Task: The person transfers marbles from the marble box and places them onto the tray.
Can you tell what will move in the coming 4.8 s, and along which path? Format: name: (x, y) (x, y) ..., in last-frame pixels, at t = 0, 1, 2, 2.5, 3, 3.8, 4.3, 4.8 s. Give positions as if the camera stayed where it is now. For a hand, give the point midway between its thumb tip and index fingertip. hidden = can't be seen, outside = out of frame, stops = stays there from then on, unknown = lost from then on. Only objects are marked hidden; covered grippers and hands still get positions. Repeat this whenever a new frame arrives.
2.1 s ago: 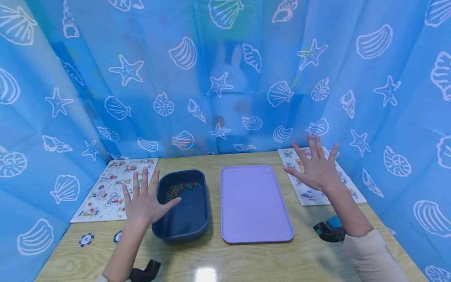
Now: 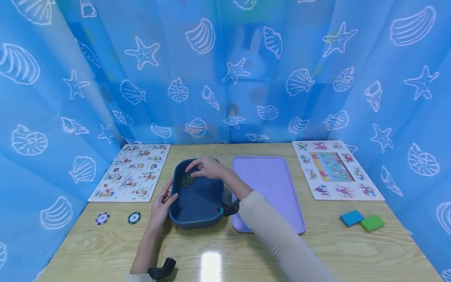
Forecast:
red marble: hidden (184, 187) (253, 174) (269, 174) (286, 174) stops
green marble: hidden hidden hidden hidden hidden (178, 187) (187, 174) (243, 171)
right hand: (194, 172) (190, 185) (254, 172) (249, 167) (201, 168) (188, 187) (199, 172) (247, 169)

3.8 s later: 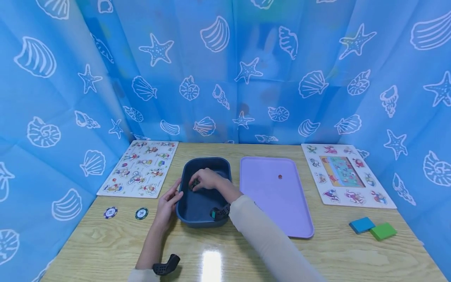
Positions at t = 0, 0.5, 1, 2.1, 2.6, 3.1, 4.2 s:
green marble: (191, 186) (202, 173) (255, 172) (292, 178) stops
right hand: (196, 186) (208, 171) (256, 170) (205, 172) (200, 185) (206, 175) (250, 170)

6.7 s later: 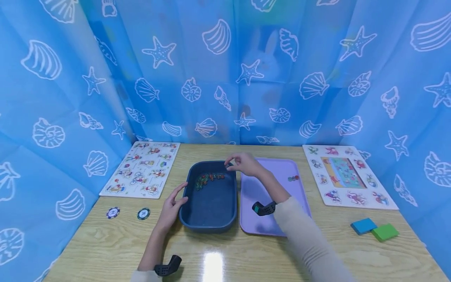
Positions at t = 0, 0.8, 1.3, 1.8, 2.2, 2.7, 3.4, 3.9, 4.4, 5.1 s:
green marble: (226, 167) (281, 177) stops
red marble: hidden hidden hidden hidden (204, 183) (233, 169) (283, 185) stops
green marble: hidden hidden hidden hidden hidden hidden hidden hidden (200, 188) (213, 172)
right hand: (230, 166) (262, 173) (216, 167) (208, 181) (208, 182) (233, 170) (268, 177) (218, 170) (203, 186) (217, 171)

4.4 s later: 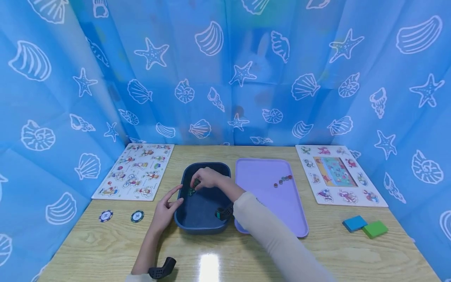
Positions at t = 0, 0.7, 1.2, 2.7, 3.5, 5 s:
green marble: (192, 188) (206, 171) (254, 174) (280, 170) stops
red marble: hidden hidden hidden (195, 188) (251, 176) (282, 173)
right hand: (198, 187) (211, 172) (256, 173) (201, 186) (251, 175) (198, 186)

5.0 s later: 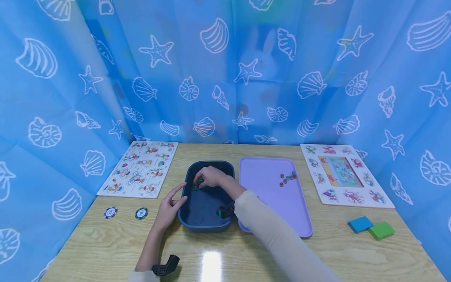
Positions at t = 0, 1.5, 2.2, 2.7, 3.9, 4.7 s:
green marble: (197, 185) hidden (284, 179) (284, 179) hidden hidden
red marble: hidden hidden hidden (203, 182) hidden (283, 176)
right hand: (201, 184) (253, 170) (206, 177) (208, 180) (263, 170) (211, 174)

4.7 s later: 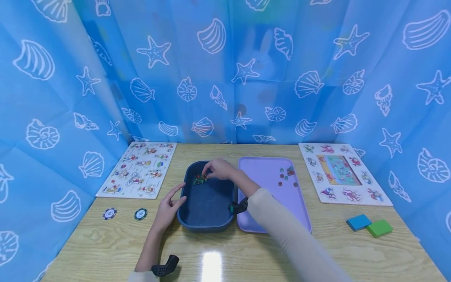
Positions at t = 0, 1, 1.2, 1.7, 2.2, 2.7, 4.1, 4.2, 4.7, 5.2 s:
green marble: (204, 176) (221, 169) (244, 167) (268, 176) (272, 175) (276, 173) hidden hidden hidden hidden
green marble: hidden hidden hidden hidden hidden hidden (266, 176) (268, 176) (274, 177) (280, 178)
right hand: (209, 174) (225, 168) (246, 167) (269, 174) (228, 167) (205, 177) (267, 175) (268, 174) (231, 167) (204, 175)

